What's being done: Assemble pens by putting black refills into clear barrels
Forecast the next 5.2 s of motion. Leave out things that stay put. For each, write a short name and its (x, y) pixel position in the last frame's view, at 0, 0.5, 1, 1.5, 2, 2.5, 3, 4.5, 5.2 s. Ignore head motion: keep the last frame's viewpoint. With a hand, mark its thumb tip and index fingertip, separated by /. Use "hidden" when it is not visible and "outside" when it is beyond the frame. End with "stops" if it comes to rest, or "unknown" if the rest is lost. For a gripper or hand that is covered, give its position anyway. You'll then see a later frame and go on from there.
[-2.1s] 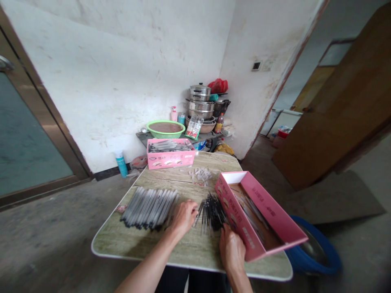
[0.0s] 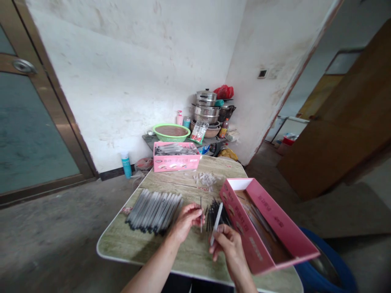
clear pen barrel: (216, 224) (229, 194) (222, 201) (209, 217) (194, 209) (195, 210) (197, 212) (202, 214) (204, 215)
black pen refill: (201, 215) (204, 228) (205, 233) hidden hidden hidden hidden hidden hidden
left hand: (202, 211)/(202, 210) (207, 226)/(208, 226) (209, 227)/(207, 220) (205, 212)/(206, 217) (195, 203)/(196, 207) (196, 205)/(196, 206) (197, 205)/(196, 207) (198, 206)/(199, 208) (200, 207)/(200, 209)
right hand: (214, 228)/(216, 236) (224, 198)/(222, 204) (220, 205)/(220, 210) (210, 214)/(209, 221) (219, 225)/(217, 235) (230, 237)/(227, 235) (227, 234)/(224, 232) (214, 228)/(215, 227) (214, 225)/(215, 224)

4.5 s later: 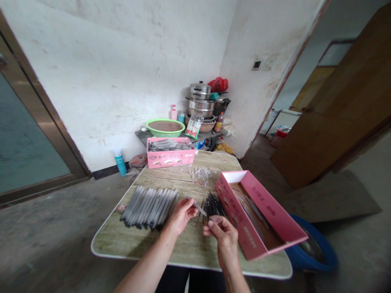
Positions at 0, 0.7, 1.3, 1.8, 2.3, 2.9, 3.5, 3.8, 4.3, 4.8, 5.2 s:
right hand: (210, 221)/(211, 220) (209, 218)/(210, 217) (214, 215)/(209, 225) (213, 215)/(210, 222) (212, 215)/(210, 224) (214, 215)/(209, 225) (214, 215)/(209, 226) (212, 215)/(208, 228) (212, 215)/(207, 229) (212, 220)/(204, 232) (211, 222)/(205, 232)

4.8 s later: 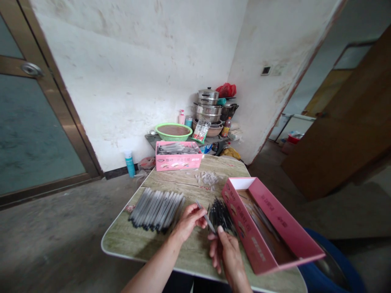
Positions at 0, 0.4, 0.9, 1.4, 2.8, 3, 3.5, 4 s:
clear pen barrel: (206, 217) (205, 216) (205, 216) (205, 216) (197, 208) stops
left hand: (205, 210)/(205, 213) (203, 208)/(202, 210) (203, 207)/(202, 210) (202, 206)/(202, 209) (194, 201)/(195, 205) (195, 200)/(195, 204) (196, 201)/(196, 205) (198, 204)/(198, 207)
right hand: (219, 227)/(209, 239) (217, 229)/(211, 239) (216, 228)/(211, 237) (214, 227)/(212, 238) (207, 197)/(208, 205) (203, 193)/(207, 198) (217, 184)/(214, 189) (236, 241)/(231, 239)

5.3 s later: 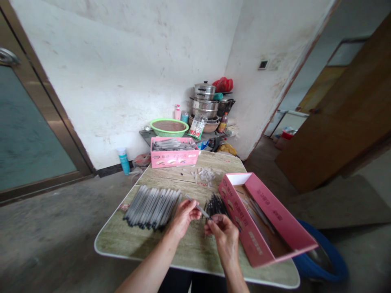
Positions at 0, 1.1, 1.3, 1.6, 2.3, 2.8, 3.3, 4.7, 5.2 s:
clear pen barrel: (199, 208) (200, 208) (200, 208) (200, 209) (201, 209) (202, 209) (213, 213) (214, 217) (212, 213)
left hand: (197, 201)/(198, 205) (198, 202)/(199, 204) (198, 203)/(200, 204) (198, 202)/(200, 205) (198, 203)/(200, 205) (199, 204)/(202, 206) (206, 201)/(207, 204) (200, 192)/(201, 190) (203, 194)/(204, 193)
right hand: (209, 220)/(212, 220) (215, 216)/(211, 226) (213, 217)/(211, 225) (215, 216)/(211, 228) (213, 219)/(211, 228) (216, 217)/(210, 229) (223, 225)/(217, 234) (222, 233)/(219, 249) (222, 233)/(219, 248)

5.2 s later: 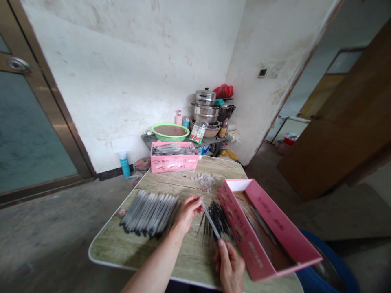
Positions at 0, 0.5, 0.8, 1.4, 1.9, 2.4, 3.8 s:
clear pen barrel: (211, 221) (211, 223) (210, 223) (212, 224) (203, 217) (201, 216) hidden
small clear pen cap: (201, 201) (201, 206) (202, 204) (205, 204) (196, 195) (195, 195) hidden
left hand: (202, 201)/(203, 199) (204, 201)/(201, 206) (203, 200)/(201, 205) (208, 202)/(206, 202) (200, 197)/(197, 193) (200, 198)/(197, 194) unknown
right hand: (220, 242)/(217, 259) (221, 242)/(217, 258) (218, 242)/(215, 257) (220, 240)/(215, 254) (215, 239)/(213, 253) (207, 236)/(207, 251) (205, 249)/(206, 268)

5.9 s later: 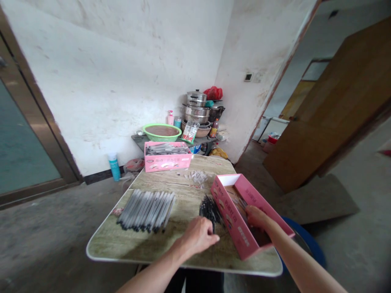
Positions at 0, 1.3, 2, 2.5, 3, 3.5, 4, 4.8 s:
clear pen barrel: (243, 206) (218, 185) (200, 201) (186, 207) (187, 207) (188, 208) (188, 206) (188, 205)
black pen refill: (213, 227) (197, 209) (198, 221) hidden hidden hidden hidden hidden
left hand: (215, 235)/(211, 236) (197, 212)/(199, 216) (195, 205)/(198, 204) (186, 197)/(188, 203) stops
right hand: (242, 212)/(243, 208) (215, 188)/(218, 188) (197, 206)/(199, 208) (223, 236)/(219, 237) (228, 242)/(224, 242) (198, 217)/(199, 216) (196, 216)/(197, 216) (200, 211)/(199, 216)

